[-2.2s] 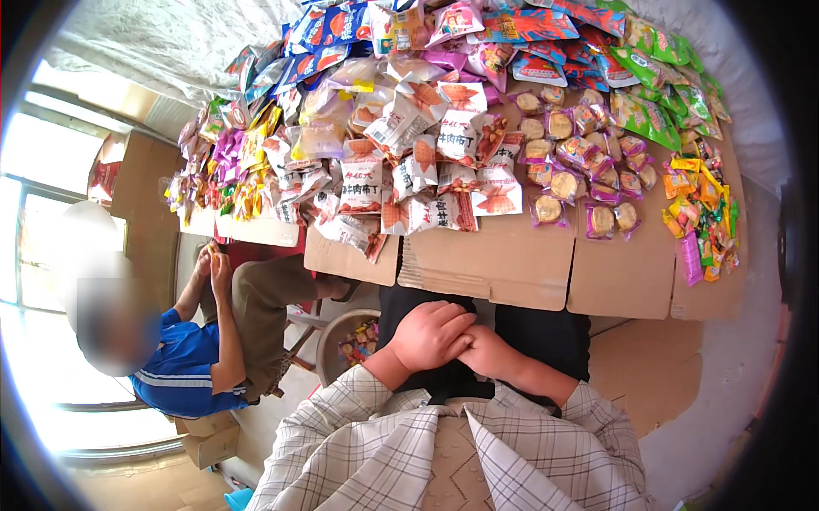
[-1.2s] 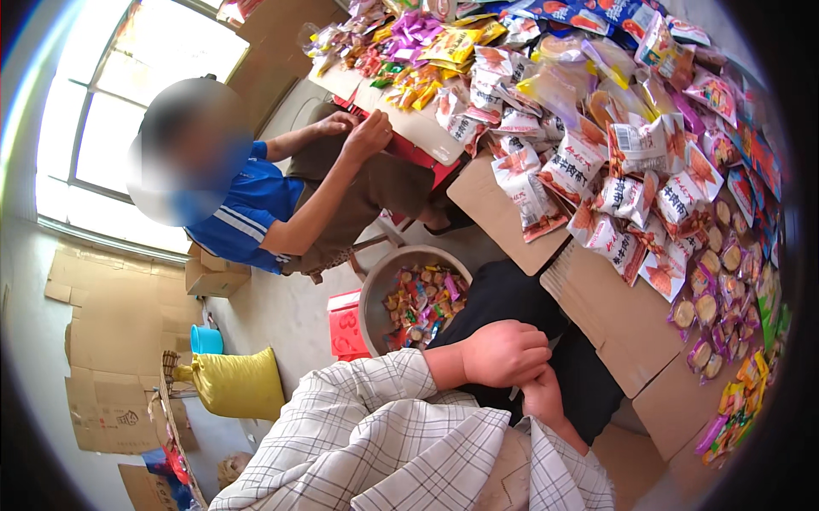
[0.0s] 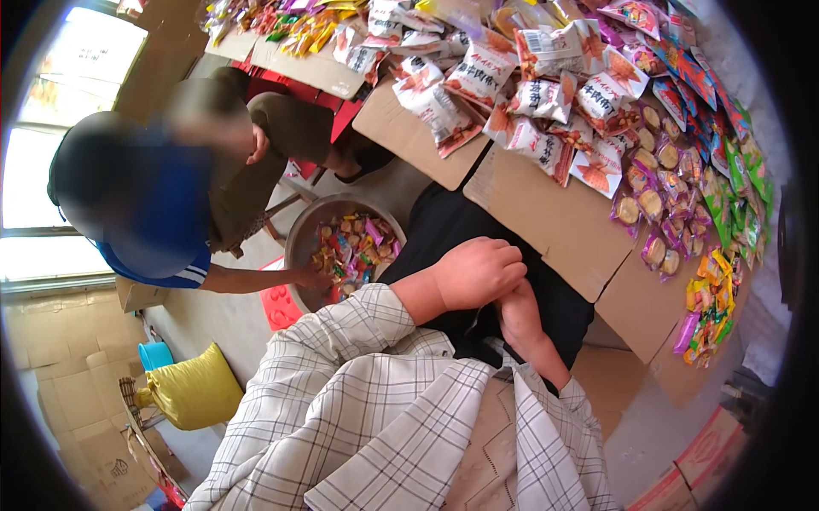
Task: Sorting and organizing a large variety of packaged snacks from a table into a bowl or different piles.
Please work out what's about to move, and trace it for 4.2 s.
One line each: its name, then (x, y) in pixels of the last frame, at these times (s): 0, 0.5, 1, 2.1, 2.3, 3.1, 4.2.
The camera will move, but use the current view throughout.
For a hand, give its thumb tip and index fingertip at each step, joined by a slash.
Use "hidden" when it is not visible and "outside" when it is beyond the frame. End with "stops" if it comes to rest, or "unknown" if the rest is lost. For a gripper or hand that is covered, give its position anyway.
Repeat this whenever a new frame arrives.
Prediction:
red and blue snack pouches: hidden (331, 291) (331, 291) (335, 293) (331, 289) (335, 279) (324, 242)
left hand: (510, 284)/(513, 273) (366, 288)/(367, 281) (374, 329)/(371, 325) (340, 296)/(360, 293) (344, 289)/(356, 287) (352, 281)/(355, 284) (278, 216)/(312, 189)
right hand: (496, 277)/(490, 273) (462, 291)/(465, 285) (427, 314)/(408, 285) (418, 307)/(408, 278) unknown

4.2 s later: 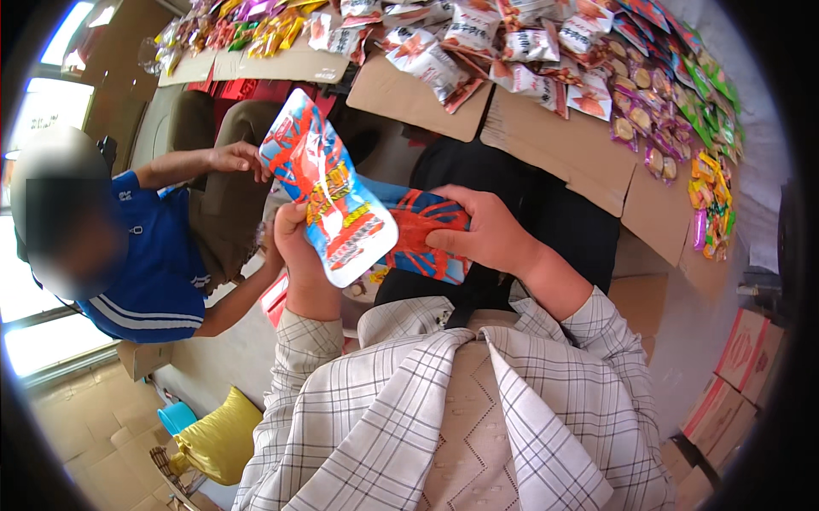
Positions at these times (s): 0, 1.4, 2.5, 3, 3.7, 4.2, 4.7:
red and blue snack pouches: (365, 215) (540, 202) (699, 38) (699, 38) (707, 74) (679, 14) (667, 22)
left hand: (298, 205)/(329, 169) (478, 217)/(487, 217) (468, 189)/(480, 200) (466, 189)/(480, 197) (475, 189)/(488, 198) (478, 184)/(493, 193) (478, 184)/(495, 188)
right hand: (431, 245)/(424, 211) (536, 209)/(533, 178) (615, 73)/(602, 57) (693, 114)/(701, 107) (713, 102)/(713, 97) (689, 54)/(691, 35) (673, 85)/(677, 61)

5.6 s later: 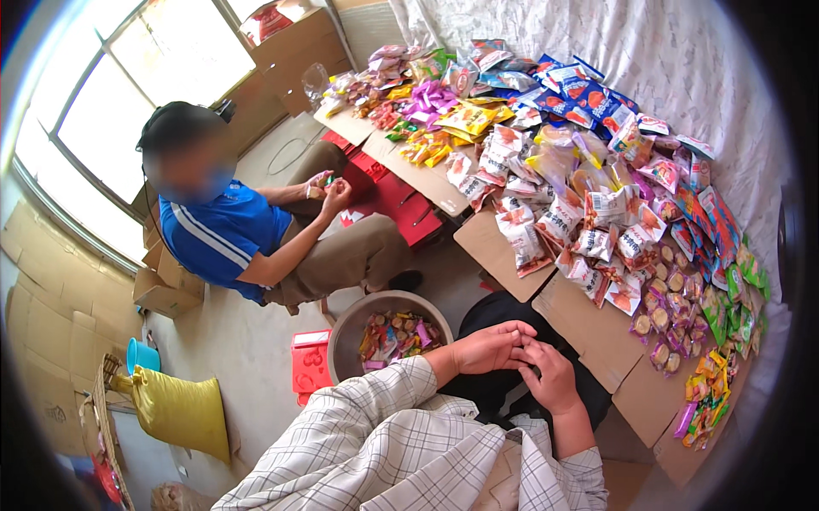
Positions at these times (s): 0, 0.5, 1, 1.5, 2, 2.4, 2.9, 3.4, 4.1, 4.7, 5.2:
left hand: (517, 330)/(534, 333) (514, 330)/(533, 331) (511, 327)/(532, 328) (507, 322)/(531, 323) (499, 318)/(526, 321) (496, 315)/(524, 318) (493, 313)/(522, 317) (492, 312)/(522, 317) (494, 313)/(525, 318) (494, 315)/(523, 318) (499, 318)/(526, 320)
right hand: (522, 368)/(526, 346) (522, 368)/(530, 351) (523, 365)/(531, 347) (524, 360)/(535, 347) (525, 354)/(534, 349) (523, 351)/(536, 350) (527, 350)/(538, 352) (530, 348)/(540, 353) (530, 348)/(542, 354) (531, 354)/(542, 354) (524, 362)/(533, 359)

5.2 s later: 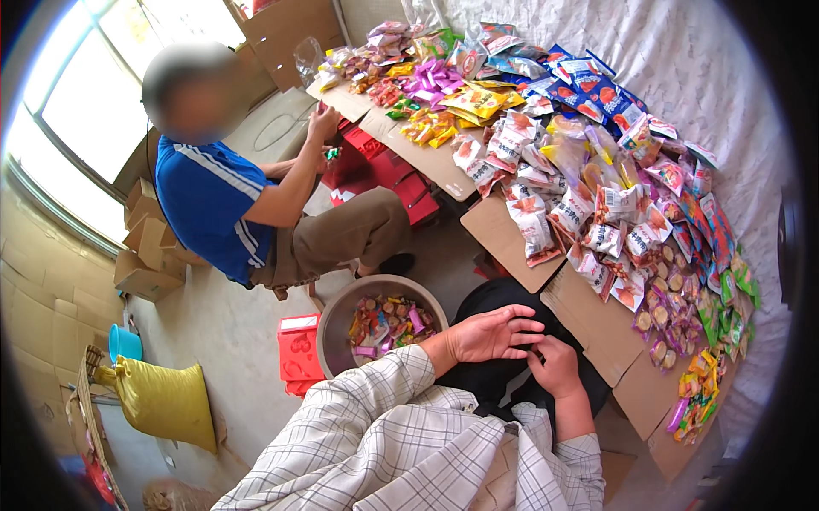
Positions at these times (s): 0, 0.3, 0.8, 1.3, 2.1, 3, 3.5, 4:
left hand: (509, 309)/(534, 311) (529, 339)/(548, 339) (526, 333)/(539, 337) (512, 318)/(534, 323) unknown
right hand: (528, 354)/(536, 351) (518, 368)/(519, 354) (513, 374)/(512, 366) (515, 371)/(516, 358) (511, 374)/(516, 360) (507, 382)/(511, 362) (505, 385)/(507, 357) (506, 383)/(509, 356)

